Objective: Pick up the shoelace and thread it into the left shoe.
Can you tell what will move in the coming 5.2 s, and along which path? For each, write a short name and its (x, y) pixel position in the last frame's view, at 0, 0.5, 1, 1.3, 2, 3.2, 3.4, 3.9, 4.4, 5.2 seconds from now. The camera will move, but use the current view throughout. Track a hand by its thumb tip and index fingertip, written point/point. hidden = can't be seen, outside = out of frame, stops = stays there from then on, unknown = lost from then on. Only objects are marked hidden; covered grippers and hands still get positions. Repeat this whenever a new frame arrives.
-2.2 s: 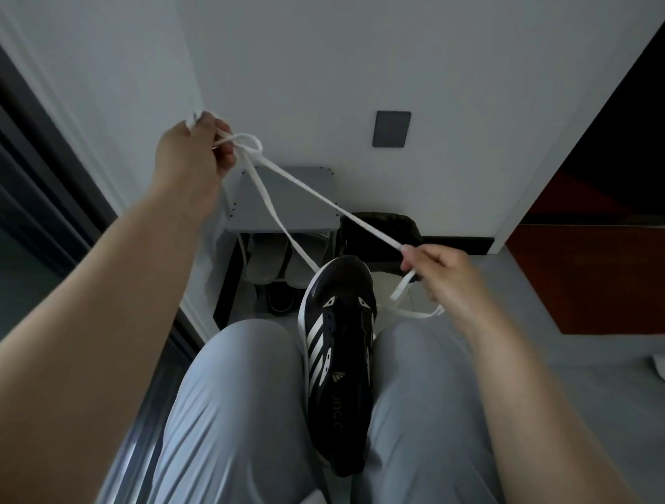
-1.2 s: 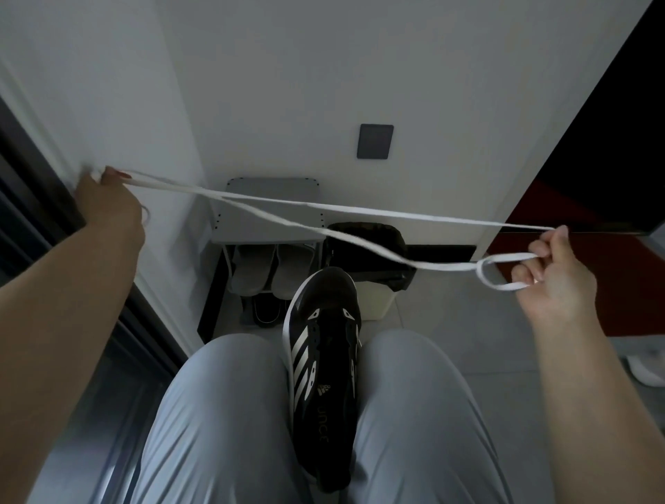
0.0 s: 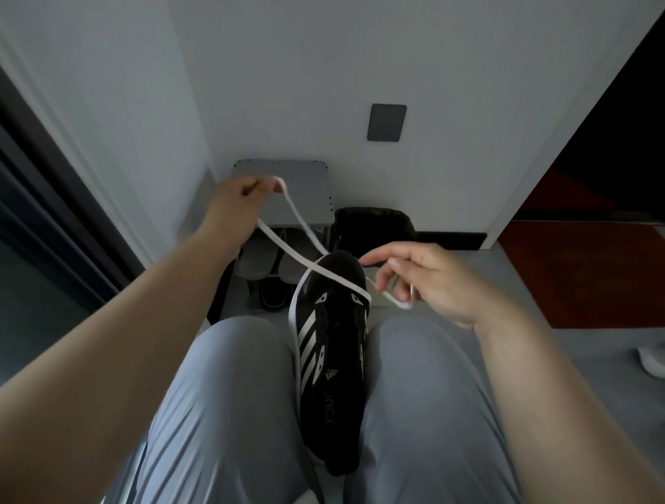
white shoelace: (301, 258) (355, 288) (355, 287) (352, 286) (351, 287) (352, 289) (349, 287) (343, 293) (332, 272) (353, 217)
left hand: (271, 177)/(286, 183) (340, 303)/(339, 292) (357, 296)/(352, 293) (354, 299)/(354, 294) (356, 299)/(354, 295) (359, 303)/(360, 299) (359, 298)/(359, 296) (329, 300)/(325, 288) (333, 307)/(323, 287) (317, 241)/(313, 254)
right hand: (389, 259)/(360, 262) (374, 276)/(353, 274) (373, 291)/(367, 295) (372, 288)/(366, 292) (370, 288)/(365, 296) (364, 296)/(361, 302) (358, 296)/(354, 299) (339, 294)/(353, 291) (347, 270)/(342, 290) (405, 200)/(401, 211)

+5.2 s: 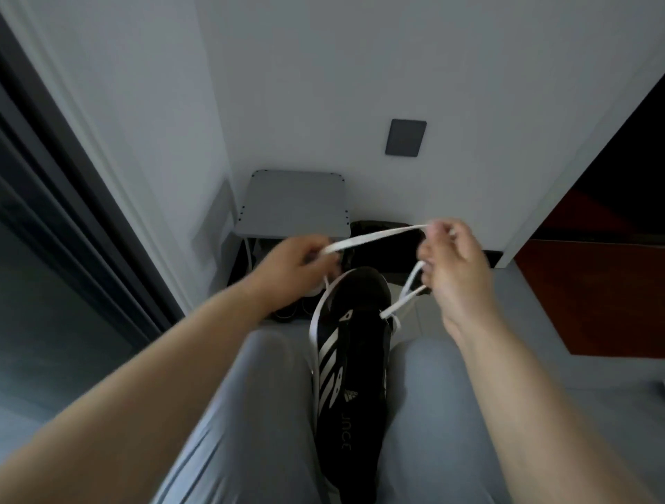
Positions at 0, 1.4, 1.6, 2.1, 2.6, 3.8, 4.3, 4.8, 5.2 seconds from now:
white shoelace: (376, 236) (370, 227) (333, 236) (357, 196) (409, 237) (334, 190) (359, 304) (358, 274) (347, 279)
left hand: (337, 258)/(333, 271) (327, 162)/(341, 206) (259, 164)/(281, 206) (378, 148)/(399, 173) (365, 286)/(362, 260) (156, 53)/(176, 59) (359, 258)/(361, 237) (283, 283)/(292, 308) (316, 283)/(321, 303)
right hand: (431, 220)/(427, 232) (448, 229)/(415, 221) (425, 245)/(398, 241) (308, 269)/(301, 298) (432, 216)/(399, 204) (426, 230)/(432, 262) (383, 243)/(372, 246) (434, 236)/(424, 237) (375, 268)/(385, 269)

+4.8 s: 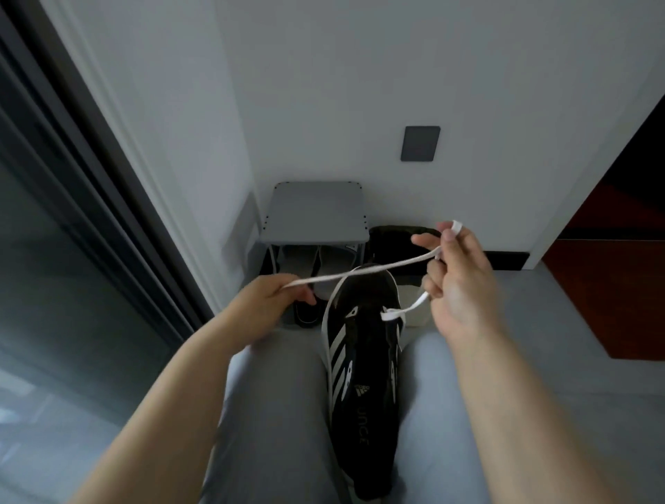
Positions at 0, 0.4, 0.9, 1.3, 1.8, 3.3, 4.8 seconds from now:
white shoelace: (374, 269) (364, 274) (369, 281) (373, 290) (370, 292) (365, 298) (362, 308)
left hand: (304, 280)/(313, 303) (335, 278)/(340, 296) (343, 286)/(347, 292) (350, 304)/(344, 290) (348, 306)/(345, 292) (340, 302)/(347, 289) (367, 334)/(362, 294)
right hand: (445, 231)/(435, 232) (391, 264)/(401, 265) (368, 289)/(366, 314) (368, 310)/(360, 331) (360, 311)/(346, 313) (352, 310)/(350, 317) (367, 317)/(365, 326)

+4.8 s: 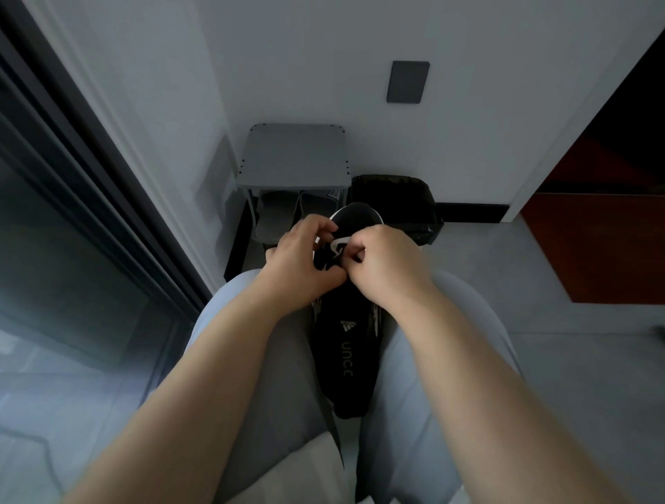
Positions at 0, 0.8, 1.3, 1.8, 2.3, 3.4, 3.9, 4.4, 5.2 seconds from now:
white shoelace: (341, 244) (394, 256) (376, 246) (361, 234) (353, 252) (338, 246) (351, 277) (368, 249) (361, 251)
black sneaker with white stripes: (348, 314) (362, 314) (362, 314) (362, 314) (357, 311) (375, 322) (381, 321) stops
left hand: (345, 268)/(341, 230) (366, 239)/(376, 250) (368, 230)/(383, 222) (361, 236)/(379, 231) (318, 224)/(332, 235) (342, 293)/(344, 277) (259, 341)/(255, 370) (293, 204)/(283, 225) (360, 310)/(340, 329)
right hand: (345, 254)/(343, 263) (414, 259)/(389, 238) (381, 233)/(380, 218) (365, 239)/(363, 236) (356, 250)/(364, 236) (358, 258)/(350, 232) (384, 230)/(378, 233) (382, 179)/(388, 196) (371, 226)/(370, 244)

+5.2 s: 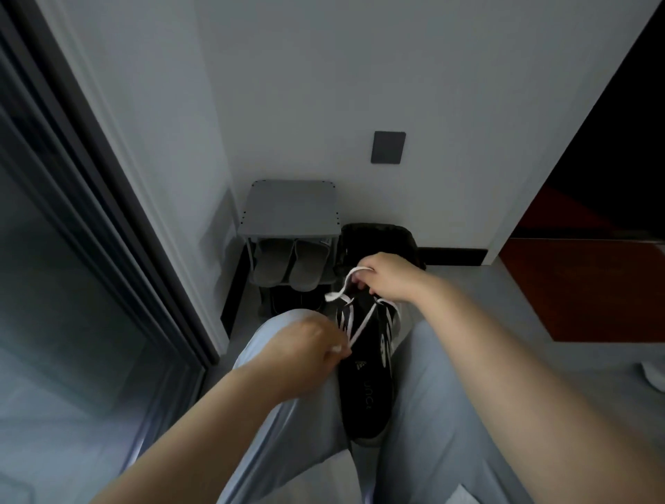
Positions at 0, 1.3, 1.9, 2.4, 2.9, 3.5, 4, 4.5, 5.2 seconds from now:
white shoelace: (348, 293) (365, 225) (356, 290) (336, 308) (350, 307) (364, 313) (363, 321) (363, 322) (362, 298)
left hand: (348, 344)/(330, 361) (366, 315)/(344, 305) (353, 348)/(335, 355) (218, 339)/(221, 372) (329, 295)/(312, 282) (351, 339)/(336, 350) (341, 361)/(317, 374) (346, 353)/(323, 363) (350, 307)/(362, 304)
right hand: (357, 271)/(357, 287) (375, 198)/(368, 197) (375, 294)/(379, 292) (380, 261)/(378, 275) (370, 265)/(382, 281) (370, 293)/(372, 286) (368, 277)/(369, 282) (368, 298)/(375, 301) (370, 278)/(369, 278)

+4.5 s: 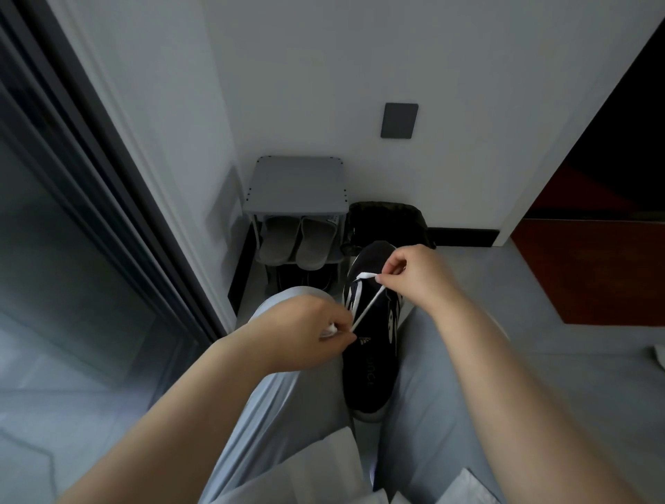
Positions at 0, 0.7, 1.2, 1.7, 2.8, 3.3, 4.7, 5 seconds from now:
white shoelace: (371, 299) (370, 275) (370, 292) (358, 294) (396, 187) (361, 276) (379, 275) (372, 273)
left hand: (353, 330)/(329, 340) (358, 284)/(370, 281) (365, 309)/(347, 317) (334, 308)/(336, 313) (229, 222)/(239, 242) (359, 252)/(363, 261) (375, 302)/(381, 284) (372, 304)/(379, 281)
right hand: (376, 276)/(383, 278) (379, 255)/(378, 255) (375, 277)/(387, 260) (359, 267)/(347, 263) (466, 154)/(487, 182) (355, 259)/(352, 245) (395, 279)/(387, 278) (387, 274)/(385, 282)

